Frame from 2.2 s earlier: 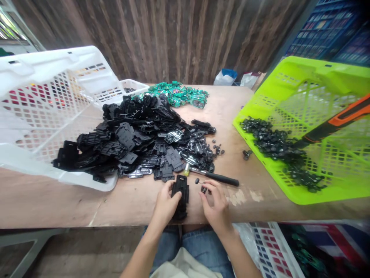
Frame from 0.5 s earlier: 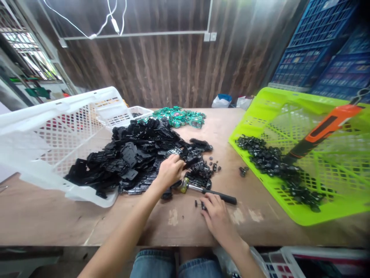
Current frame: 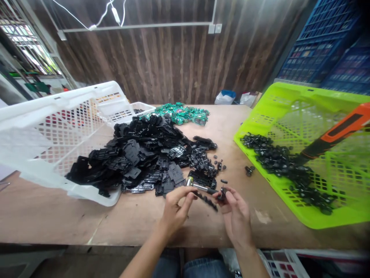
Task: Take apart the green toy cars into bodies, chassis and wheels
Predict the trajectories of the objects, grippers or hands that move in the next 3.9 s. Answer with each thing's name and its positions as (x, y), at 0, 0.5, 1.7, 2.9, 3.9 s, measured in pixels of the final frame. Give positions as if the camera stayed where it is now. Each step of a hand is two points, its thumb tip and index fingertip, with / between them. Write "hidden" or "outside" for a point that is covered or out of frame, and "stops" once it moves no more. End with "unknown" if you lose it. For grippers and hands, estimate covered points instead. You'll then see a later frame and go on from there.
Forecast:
black car chassis: (205, 200) (201, 217) (195, 215) (191, 209) (192, 193)
wheel axle with motor: (221, 195) (205, 200) (203, 201) (188, 194) (184, 191)
thin wheel axle: hidden hidden hidden (209, 167) (203, 195)
left hand: (191, 194)/(196, 191) (206, 212)/(205, 207) (201, 216)/(201, 212) (192, 200)/(189, 193) (194, 191)/(186, 188)
right hand: (226, 193)/(223, 191) (208, 208)/(209, 199) (202, 212)/(199, 195) (210, 170)/(208, 167) (204, 205)/(199, 207)

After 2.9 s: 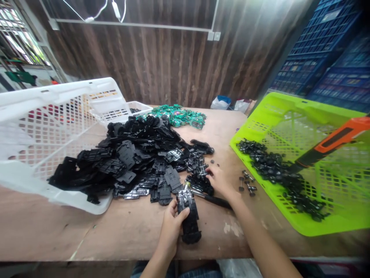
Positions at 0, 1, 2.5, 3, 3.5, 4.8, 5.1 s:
black car chassis: (189, 217) (191, 199) hidden hidden hidden (207, 228) (216, 243)
green toy car body: hidden hidden (216, 137) (223, 152) (239, 187) (210, 226) (216, 241)
thin wheel axle: (207, 171) (202, 201) hidden hidden hidden hidden hidden
left hand: (191, 207)/(186, 199) (193, 198)/(184, 194) unknown
right hand: (208, 175)/(206, 172) (203, 213)/(198, 215) unknown

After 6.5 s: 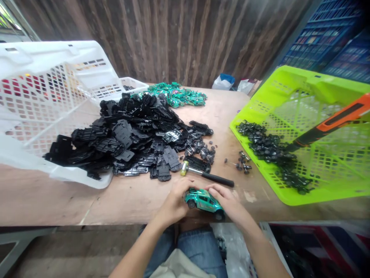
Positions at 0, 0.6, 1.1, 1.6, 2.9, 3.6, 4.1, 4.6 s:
small yellow-faced mallet: (206, 175) (206, 175) (205, 177) (239, 206) (201, 189) stops
black car chassis: (204, 207) (197, 201) (197, 198) (189, 197) hidden hidden hidden hidden
green toy car body: (204, 201) (198, 197) hidden hidden (222, 194) (241, 186) stops
black car chassis: (197, 164) (197, 164) (197, 164) (197, 164) (197, 164) (207, 177) (216, 172) (206, 183)
wheel axle with motor: hidden hidden hidden hidden hidden (247, 167) (254, 177) (214, 172)
left hand: (199, 210)/(198, 190) (199, 201)/(197, 196) (193, 192)/(190, 190) (184, 191)/(182, 186) (204, 193)/(208, 176) (203, 170)/(200, 151) (210, 164)/(208, 149) (210, 167)/(208, 163)
right hand: (211, 189)/(205, 191) (205, 201)/(202, 199) (211, 176)/(209, 182) (239, 226)/(230, 231) (232, 202)/(228, 189) (246, 167)/(246, 165) (249, 177)/(254, 177) (214, 171)/(213, 169)

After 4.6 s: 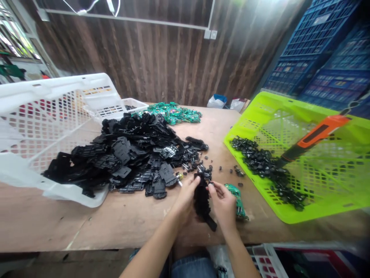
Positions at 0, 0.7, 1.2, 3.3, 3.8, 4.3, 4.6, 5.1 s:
black car chassis: (202, 198) (200, 202) (196, 206) hidden hidden (171, 187) (160, 188) (166, 188)
green toy car body: hidden hidden hidden hidden hidden (205, 125) (195, 190) (193, 195)
wheel axle with motor: (209, 186) (202, 187) (203, 190) hidden hidden hidden (151, 179) (159, 179)
bunch of green car bodies: hidden hidden hidden (170, 120) (187, 126) stops
left hand: (205, 181)/(203, 177) (201, 202)/(203, 193) (199, 205)/(199, 196) unknown
right hand: (209, 186)/(208, 184) (207, 195)/(203, 184) (206, 197)/(200, 181) (165, 119)/(165, 114) (193, 127)/(194, 126) (202, 127)/(202, 127) (204, 178)/(192, 175) (188, 197)/(196, 185)

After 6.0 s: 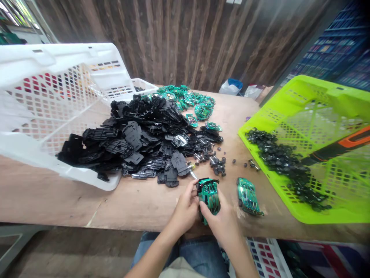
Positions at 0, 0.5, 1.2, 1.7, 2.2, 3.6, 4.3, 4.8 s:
small yellow-faced mallet: (198, 180) (198, 180) (198, 180) (198, 180) (198, 180) (222, 203) (213, 203) (223, 198)
black car chassis: (203, 199) (204, 204) (187, 205) (194, 213) (197, 223) (185, 202) (195, 195) (204, 203)
green toy car body: (209, 198) (205, 203) (189, 205) (196, 211) (198, 216) hidden hidden (202, 197)
left hand: (203, 200)/(203, 180) (210, 203)/(205, 187) (189, 204)/(185, 187) (193, 206)/(189, 201) (181, 216)/(190, 204) (180, 197)/(177, 190) (190, 198)/(204, 181) (190, 200)/(202, 192)
right hand: (203, 201)/(209, 187) (210, 202)/(207, 185) (194, 214)/(189, 202) (200, 216)/(198, 208) (205, 199)/(200, 204) (227, 217)/(226, 219) (218, 207)/(216, 198) (204, 200)/(202, 189)

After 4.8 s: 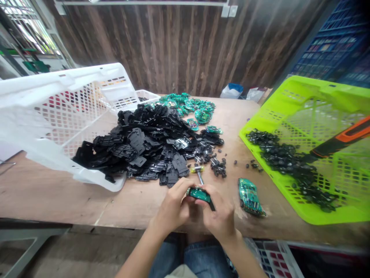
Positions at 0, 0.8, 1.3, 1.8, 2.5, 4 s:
green toy car body: (201, 195) (249, 188) (251, 193) stops
black car chassis: hidden (184, 143) (177, 162) (181, 185) (179, 200) (192, 200)
wheel axle with motor: (254, 165) (254, 165) (252, 163) (235, 173) (202, 194) (192, 182)
left hand: (188, 198)/(199, 190) (179, 143)/(183, 143) (169, 164)/(170, 160) (187, 182)/(178, 169) (183, 197)/(180, 193) (197, 191)/(193, 185)
right hand: (201, 198)/(199, 187) (242, 184)/(239, 178) (252, 165)/(252, 165) (205, 192)/(206, 193) (198, 198)/(201, 193) (230, 160)/(241, 157)

